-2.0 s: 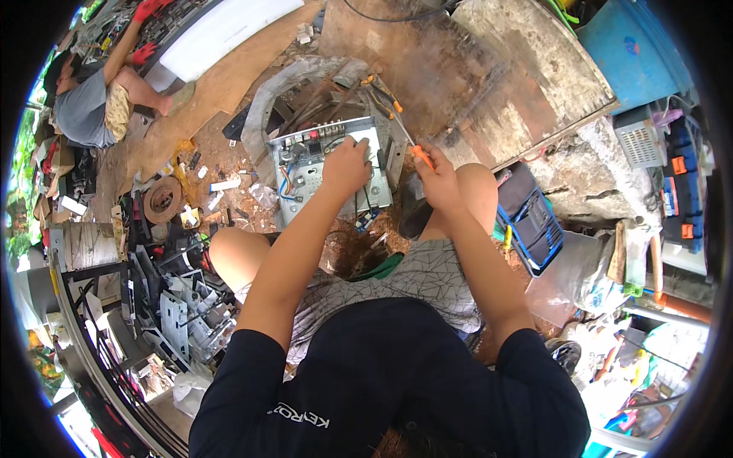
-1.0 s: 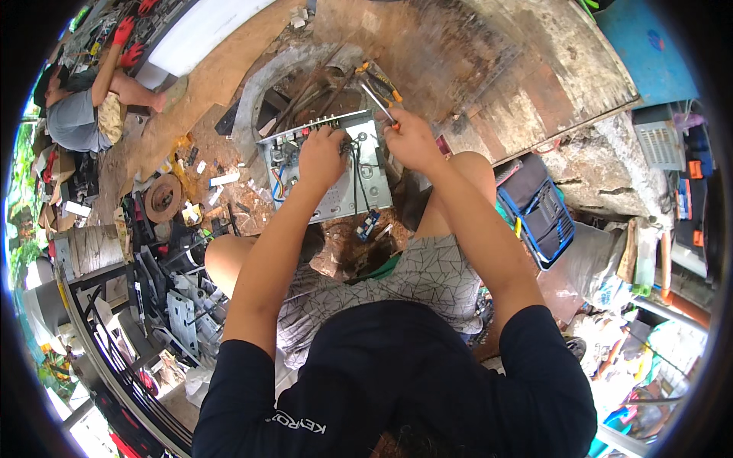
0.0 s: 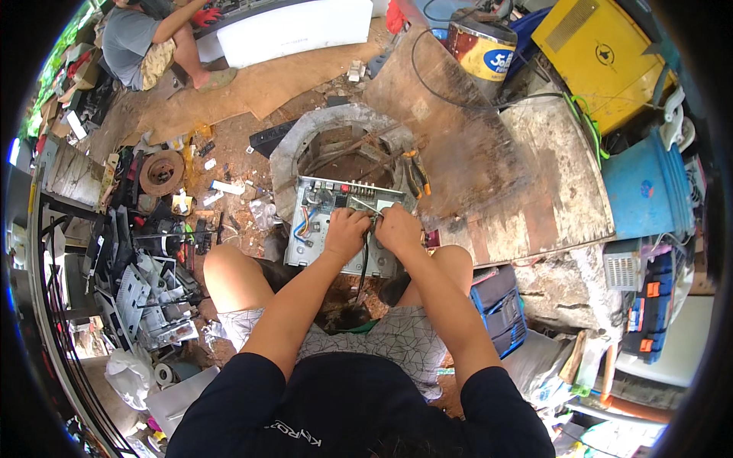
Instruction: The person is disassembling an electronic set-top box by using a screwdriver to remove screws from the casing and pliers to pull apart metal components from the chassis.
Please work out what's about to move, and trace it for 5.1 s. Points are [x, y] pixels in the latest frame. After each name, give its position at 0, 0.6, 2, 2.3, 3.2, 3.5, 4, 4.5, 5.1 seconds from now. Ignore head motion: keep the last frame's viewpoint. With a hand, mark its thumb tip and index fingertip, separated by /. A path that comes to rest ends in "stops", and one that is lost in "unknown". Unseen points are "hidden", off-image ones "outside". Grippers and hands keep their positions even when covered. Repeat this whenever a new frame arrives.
orange-handled screwdriver: [377, 212] [395, 217] [390, 234] [393, 217] [392, 210] [391, 208] [375, 210] [379, 209] [364, 205]
left hand: [363, 227]/[368, 223] [362, 227]/[371, 220] [387, 275]/[383, 236] [383, 276]/[382, 240] [370, 266]/[364, 228] [371, 272]/[363, 230] [372, 273]/[365, 230] [372, 272]/[362, 230] [376, 272]/[367, 238]
right hand: [381, 219]/[386, 217] [399, 212]/[406, 212] [402, 239]/[400, 229] [398, 219]/[399, 212] [397, 216]/[406, 215] [396, 220]/[408, 220] [395, 221]/[388, 211] [384, 219]/[399, 222] [383, 216]/[382, 210]

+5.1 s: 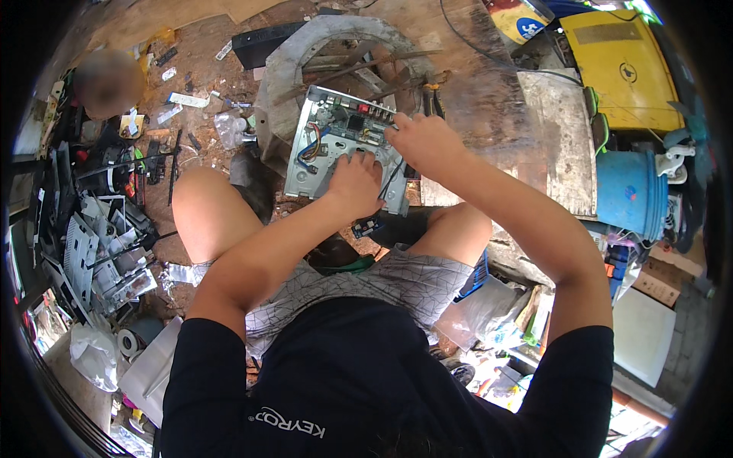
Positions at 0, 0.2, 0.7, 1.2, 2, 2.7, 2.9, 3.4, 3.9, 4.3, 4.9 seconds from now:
orange-handled screwdriver: [387, 133] [395, 142] [400, 143] [395, 135] [404, 143] [398, 141] [402, 145] [408, 142] [408, 139] [411, 147] [471, 193]
left hand: [381, 207]/[371, 168] [379, 207]/[373, 165] [378, 209]/[373, 165] [378, 207]/[373, 164] [377, 208]/[371, 164] [378, 207]/[373, 165] [379, 207]/[373, 165] [378, 208]/[371, 166] [378, 207]/[371, 167] [379, 203]/[371, 168] [374, 150]/[371, 145]
right hand: [408, 149]/[407, 142] [404, 148]/[410, 145] [411, 153]/[407, 140] [414, 149]/[414, 147] [408, 149]/[410, 134] [417, 147]/[410, 136] [413, 144]/[398, 129] [419, 146]/[413, 117] [417, 146]/[407, 115] [421, 153]/[415, 138] [477, 204]/[482, 199]

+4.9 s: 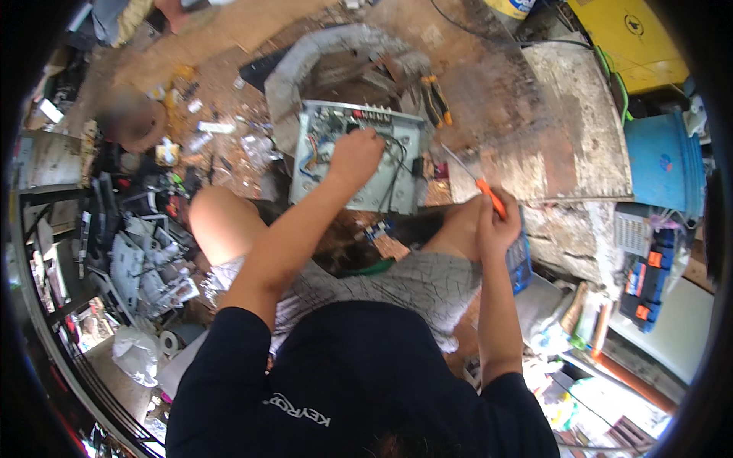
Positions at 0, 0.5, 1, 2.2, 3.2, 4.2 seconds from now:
orange-handled screwdriver: [479, 182] [481, 177] [492, 168] [357, 110] [357, 115] [362, 113]
blue and yellow wire bundle: [309, 158] [309, 158] [316, 139] [305, 151] [319, 156] [299, 152]
left hand: [379, 152]/[375, 148] [373, 147]/[370, 144] [329, 145]/[323, 126] [307, 142]/[312, 135] [326, 131]/[333, 121] [295, 146]/[299, 134]
right hand: [487, 193]/[492, 188] [489, 190]/[493, 182] [497, 185]/[498, 176] [370, 119]/[364, 112] [370, 124]/[362, 114] [374, 121]/[366, 107]

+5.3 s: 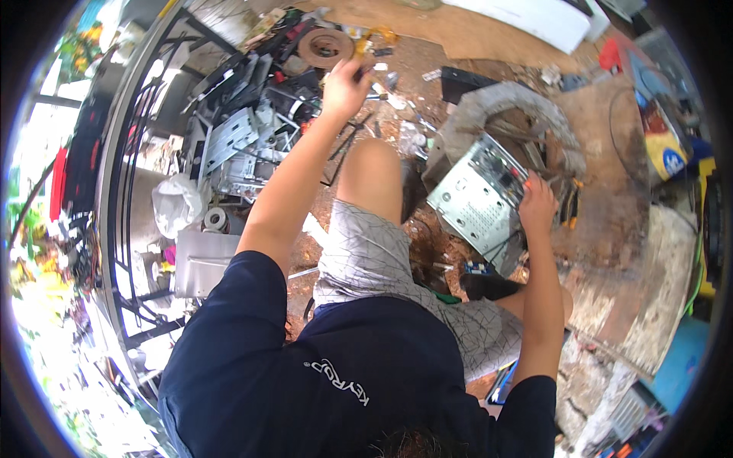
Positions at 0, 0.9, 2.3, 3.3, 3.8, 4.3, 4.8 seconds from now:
orange-handled screwdriver: [526, 183] [535, 192] [543, 188] [504, 176] [501, 175] stops
left hand: [375, 78]/[368, 70] [322, 205]/[316, 191] [464, 180]/[442, 159] [472, 182]/[456, 187] [472, 182]/[457, 188] stops
right hand: [527, 189]/[531, 171] [535, 190]/[539, 175] [541, 196]/[547, 181] [507, 180]/[508, 176] [503, 178]/[507, 174] [502, 178]/[514, 178] [502, 179]/[508, 190]

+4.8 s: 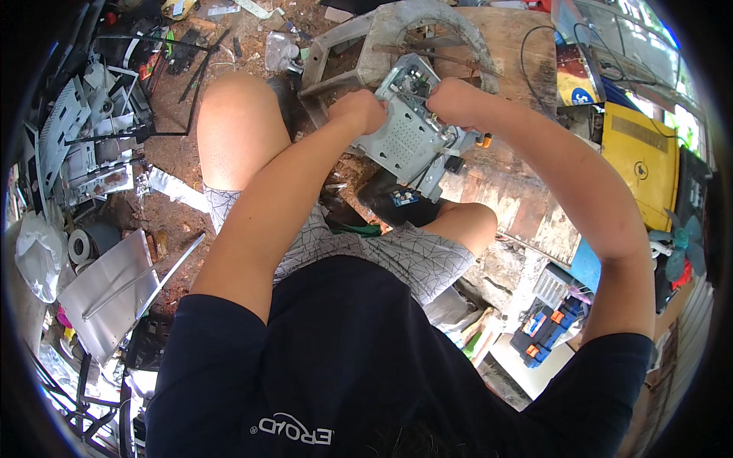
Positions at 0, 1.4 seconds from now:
right hand: [432, 108]/[439, 121] [446, 109]/[443, 98]

